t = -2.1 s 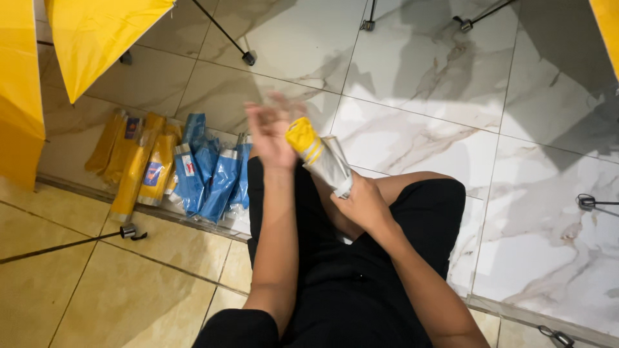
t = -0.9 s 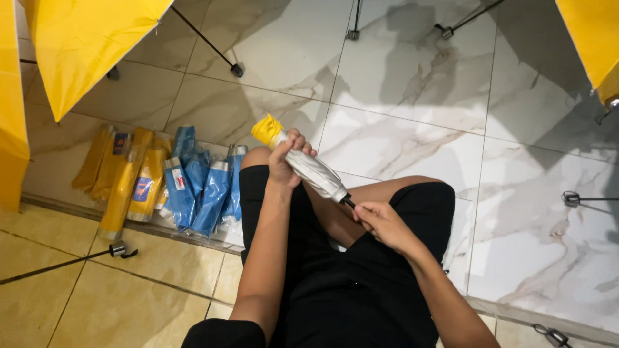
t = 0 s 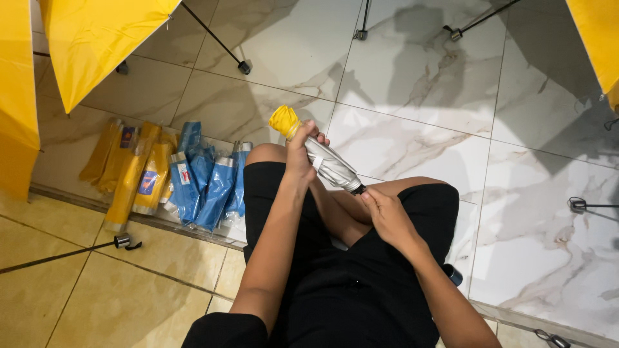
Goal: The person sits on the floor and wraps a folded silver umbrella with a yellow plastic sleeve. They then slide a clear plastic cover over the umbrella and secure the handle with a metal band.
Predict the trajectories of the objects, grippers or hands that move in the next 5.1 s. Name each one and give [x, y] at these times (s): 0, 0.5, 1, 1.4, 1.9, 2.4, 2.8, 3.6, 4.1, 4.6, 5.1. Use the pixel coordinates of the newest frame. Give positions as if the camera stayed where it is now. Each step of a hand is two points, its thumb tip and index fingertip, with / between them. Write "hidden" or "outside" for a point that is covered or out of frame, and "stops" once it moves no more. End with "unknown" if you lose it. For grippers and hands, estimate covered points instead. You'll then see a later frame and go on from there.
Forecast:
folded silver and yellow umbrella: [319, 154] [321, 152] [319, 148] [316, 148] [315, 149] [311, 149] [307, 140] [296, 165] [316, 143] [325, 141] [328, 145]
left hand: [313, 120]/[310, 132] [315, 120]/[310, 124] [313, 113]/[309, 124] [314, 114]/[305, 113] [313, 122]/[304, 125] [307, 119]/[298, 124] [314, 124]/[320, 131] [264, 149]/[274, 147] [292, 117]/[296, 129] [310, 120]/[306, 128] [324, 122]/[318, 127]
right hand: [365, 189]/[370, 210] [362, 193]/[366, 209] [363, 190]/[371, 212] [358, 195]/[360, 215] [338, 172]/[335, 151] [325, 178]/[337, 155] [329, 177]/[356, 155] [348, 201]/[366, 221] [343, 186]/[334, 184] [332, 160]/[331, 168] [336, 160]/[334, 167]

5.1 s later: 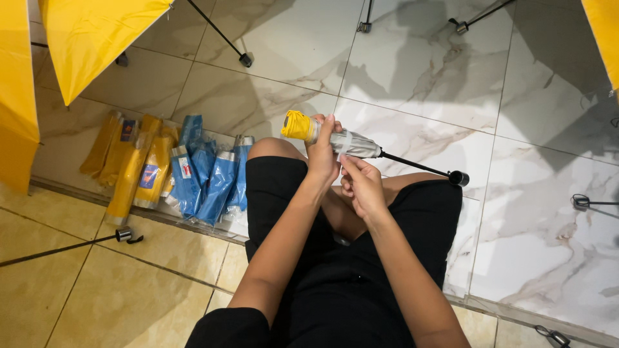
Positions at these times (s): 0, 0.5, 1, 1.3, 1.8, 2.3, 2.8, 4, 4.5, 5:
folded silver and yellow umbrella: [335, 138] [333, 138] [331, 143] [331, 143] [331, 143] [319, 135] [315, 147] [266, 140] [297, 128] [309, 131]
left hand: [331, 115]/[324, 120] [336, 121]/[329, 123] [326, 117]/[328, 126] [327, 117]/[328, 126] [326, 120]/[327, 129] [312, 107]/[311, 116] [297, 114]/[294, 102] [234, 117]/[223, 126] [288, 115]/[253, 113] [295, 117]/[264, 116]
right hand: [342, 154]/[340, 162] [343, 156]/[341, 157] [343, 159]/[341, 159] [342, 158]/[341, 158] [340, 157]/[344, 166] [378, 160]/[379, 159] [370, 187]/[369, 206] [486, 154]/[464, 121] [435, 163]/[436, 151] [429, 167]/[434, 157]

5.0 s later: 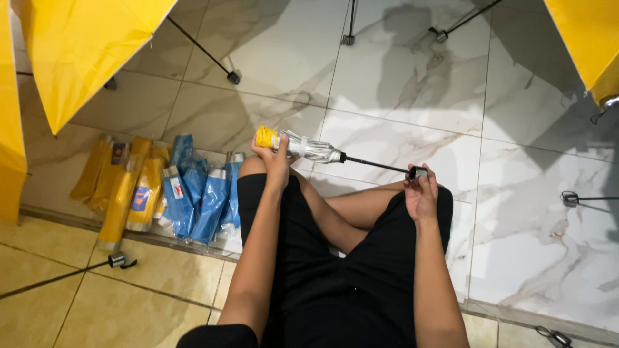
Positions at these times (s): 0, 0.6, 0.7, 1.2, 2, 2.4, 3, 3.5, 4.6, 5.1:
folded silver and yellow umbrella: [300, 147] [307, 147] [308, 148] [312, 147] [312, 151] [311, 151] [310, 152] [319, 152] [321, 160] [325, 165]
left hand: [285, 134]/[254, 135] [303, 135]/[262, 135] [305, 135]/[263, 134] [312, 136]/[266, 132] [306, 141]/[267, 137] [305, 141]/[265, 139] [306, 142]/[267, 138] [311, 142]/[274, 140] [317, 149]/[279, 139] [324, 156]/[300, 141]
right hand: [420, 176]/[424, 165] [424, 178]/[431, 166] [424, 178]/[431, 167] [413, 180]/[422, 171] [459, 176]/[444, 158] [476, 177]/[454, 154] [445, 170]/[419, 146] [445, 158]/[428, 135] [355, 174]/[361, 159] [352, 190]/[356, 169]

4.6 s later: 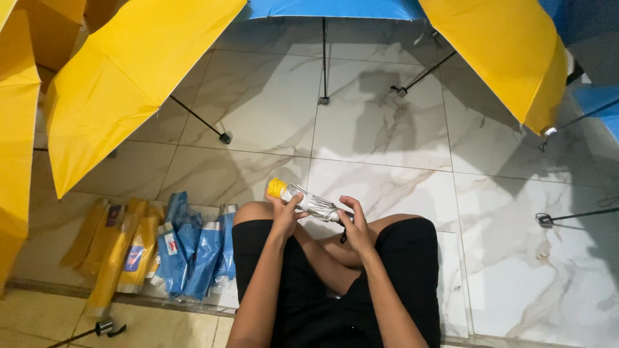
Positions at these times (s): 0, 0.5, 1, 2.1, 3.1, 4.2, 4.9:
folded silver and yellow umbrella: [306, 202] [310, 206] [323, 213] [196, 220] [138, 257] [244, 203] [347, 194]
yellow umbrella sleeve: [116, 257] [116, 257] [116, 257] [116, 257] [107, 240] [198, 180] [298, 154]
clear plastic cover: [116, 257] [116, 257] [116, 257] [116, 257] [107, 240] [198, 180] [296, 153]
left hand: [302, 193]/[266, 187] [308, 198]/[286, 187] [321, 198]/[298, 177] [172, 207]/[168, 194] [115, 247]/[105, 246] [192, 163]/[196, 166] [304, 146]/[306, 149]
right hand: [338, 211]/[341, 198] [337, 226]/[338, 207] [346, 222]/[338, 210] [179, 215]/[185, 212] [111, 263]/[126, 264] [218, 204]/[232, 188] [328, 182]/[346, 170]

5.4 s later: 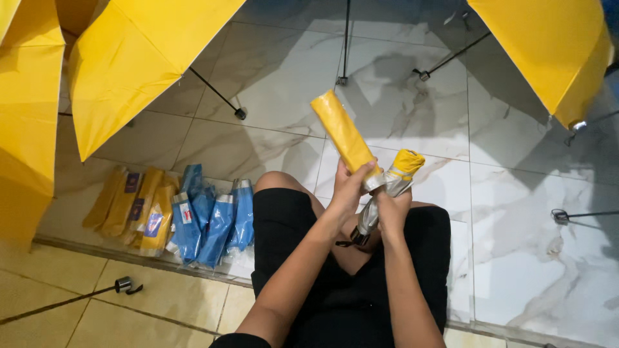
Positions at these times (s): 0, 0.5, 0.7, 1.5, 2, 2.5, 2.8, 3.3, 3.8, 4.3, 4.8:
folded silver and yellow umbrella: [386, 193] [391, 214] [381, 206] [371, 207] [377, 207] [367, 210] [364, 218] [359, 180] [361, 187] [366, 189] [386, 203]
yellow umbrella sleeve: [346, 139] [338, 136] [331, 134] [327, 122] [333, 133] [317, 124] [300, 120] [328, 129] [305, 116] [311, 138] [314, 150]
clear plastic cover: [345, 137] [338, 134] [330, 133] [326, 121] [332, 131] [316, 123] [299, 119] [327, 127] [302, 113] [300, 130] [276, 124]
left hand: [377, 160]/[361, 152] [361, 163]/[353, 152] [358, 157]/[348, 150] [354, 131]/[347, 135] [351, 138]/[337, 141] [350, 156]/[335, 144] [340, 149]/[323, 139] [344, 154]/[337, 149] [326, 134]/[320, 130] [327, 144]/[321, 142] [296, 127]/[288, 129]
right hand: [374, 179]/[393, 169] [372, 196]/[383, 192] [367, 187]/[377, 183] [360, 169]/[382, 155] [359, 190]/[367, 173] [353, 189]/[361, 181] [355, 186]/[376, 173] [358, 140]/[366, 140] [345, 166]/[355, 157] [358, 168]/[365, 160] [375, 172]/[379, 169]

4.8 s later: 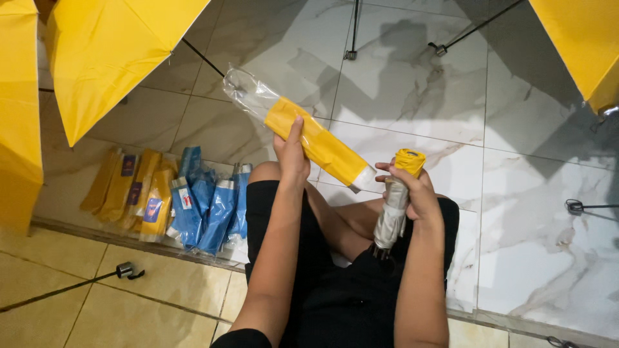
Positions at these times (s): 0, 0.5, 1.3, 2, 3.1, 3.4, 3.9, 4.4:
folded silver and yellow umbrella: [397, 200] [374, 200] [384, 175] [368, 168] [365, 164] [366, 158] [370, 193] [374, 210]
yellow umbrella sleeve: [320, 143] [345, 173] [365, 141] [362, 142] [360, 142] [356, 132] [338, 144] [340, 136]
clear plastic cover: [279, 113] [332, 105] [357, 99] hidden hidden hidden hidden hidden
left hand: [301, 114]/[292, 116] [353, 139]/[343, 132] [349, 133]/[340, 124] [352, 137]/[354, 131] [342, 132]/[341, 136] [364, 129]/[366, 133] [341, 146]/[336, 133] [338, 137]/[333, 115]
right hand: [386, 167]/[390, 163] [347, 168]/[356, 159] [365, 139]/[378, 132] [361, 136]/[370, 139] [364, 138]/[372, 142] [359, 127]/[366, 128] [358, 159]/[365, 157] [353, 185]/[359, 178]

